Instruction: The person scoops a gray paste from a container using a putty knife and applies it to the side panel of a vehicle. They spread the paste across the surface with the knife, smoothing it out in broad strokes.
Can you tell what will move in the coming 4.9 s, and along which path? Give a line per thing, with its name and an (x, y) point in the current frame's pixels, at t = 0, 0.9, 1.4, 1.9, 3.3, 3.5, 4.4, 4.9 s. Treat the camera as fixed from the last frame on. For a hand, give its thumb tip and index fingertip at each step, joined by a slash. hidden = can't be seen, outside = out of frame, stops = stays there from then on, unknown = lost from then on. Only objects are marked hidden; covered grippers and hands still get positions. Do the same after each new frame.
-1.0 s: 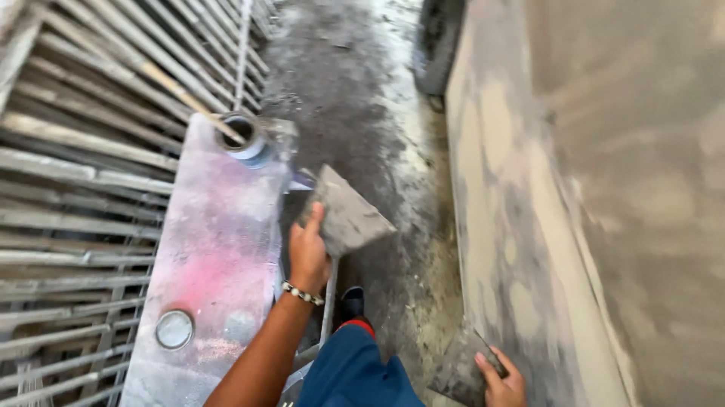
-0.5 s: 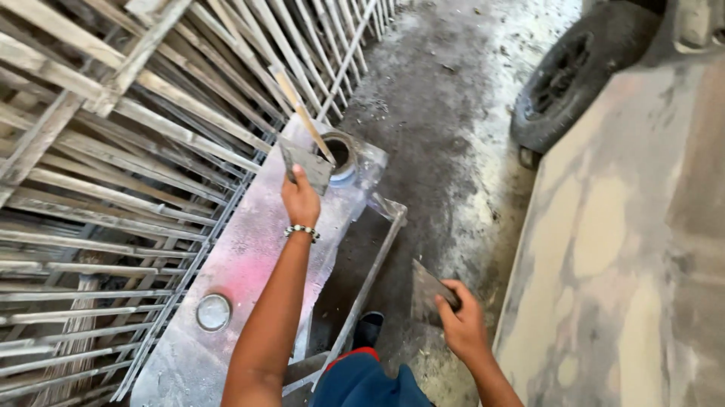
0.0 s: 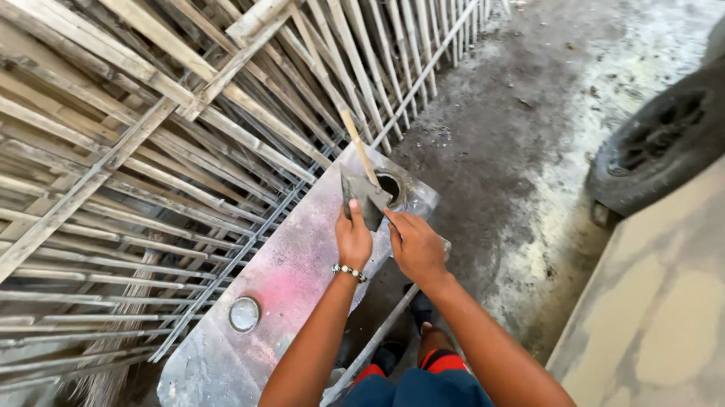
wide metal putty knife: (359, 199) (341, 246) (317, 281) outside (204, 340) (209, 374) (200, 379) (202, 374)
dark-handled metal putty knife: (377, 200) (376, 225) (357, 270) (288, 388) outside outside (173, 406) outside
open paste can with wooden stick: (389, 188) (350, 218) (319, 250) (247, 366) (258, 372) stops
left hand: (352, 201)/(360, 200) (311, 253)/(322, 239) (285, 291)/(296, 275) outside/(214, 406) (174, 333)/(196, 326) (186, 378)/(207, 376) (188, 375)/(222, 374) (192, 359)/(228, 368)
right hand: (391, 226)/(386, 209) (375, 217)/(363, 209) (347, 254)/(335, 254) (280, 374)/(278, 374) outside outside outside/(180, 406) outside/(170, 406)

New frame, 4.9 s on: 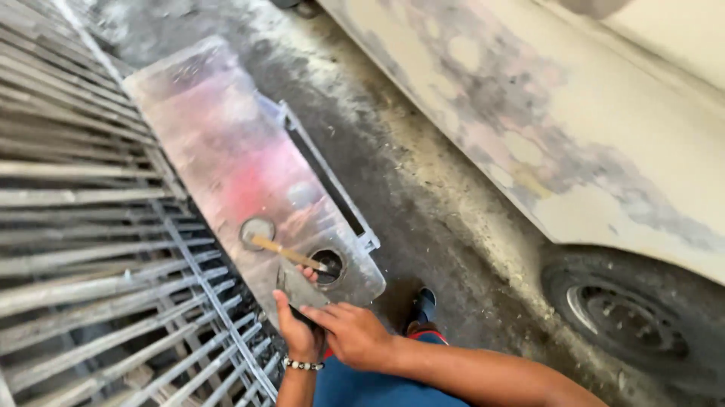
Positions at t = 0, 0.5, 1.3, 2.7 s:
wide metal putty knife: (298, 293) (300, 291) (303, 300) (312, 298)
dark-handled metal putty knife: (308, 314) (314, 318) (313, 327) (327, 274)
left hand: (277, 294)/(304, 270) (278, 294)/(310, 274) (283, 300)/(316, 286) (293, 297)/(298, 287)
right hand: (328, 321)/(305, 298) (335, 329)/(313, 305) (332, 330)/(313, 308) (334, 283)/(331, 267)

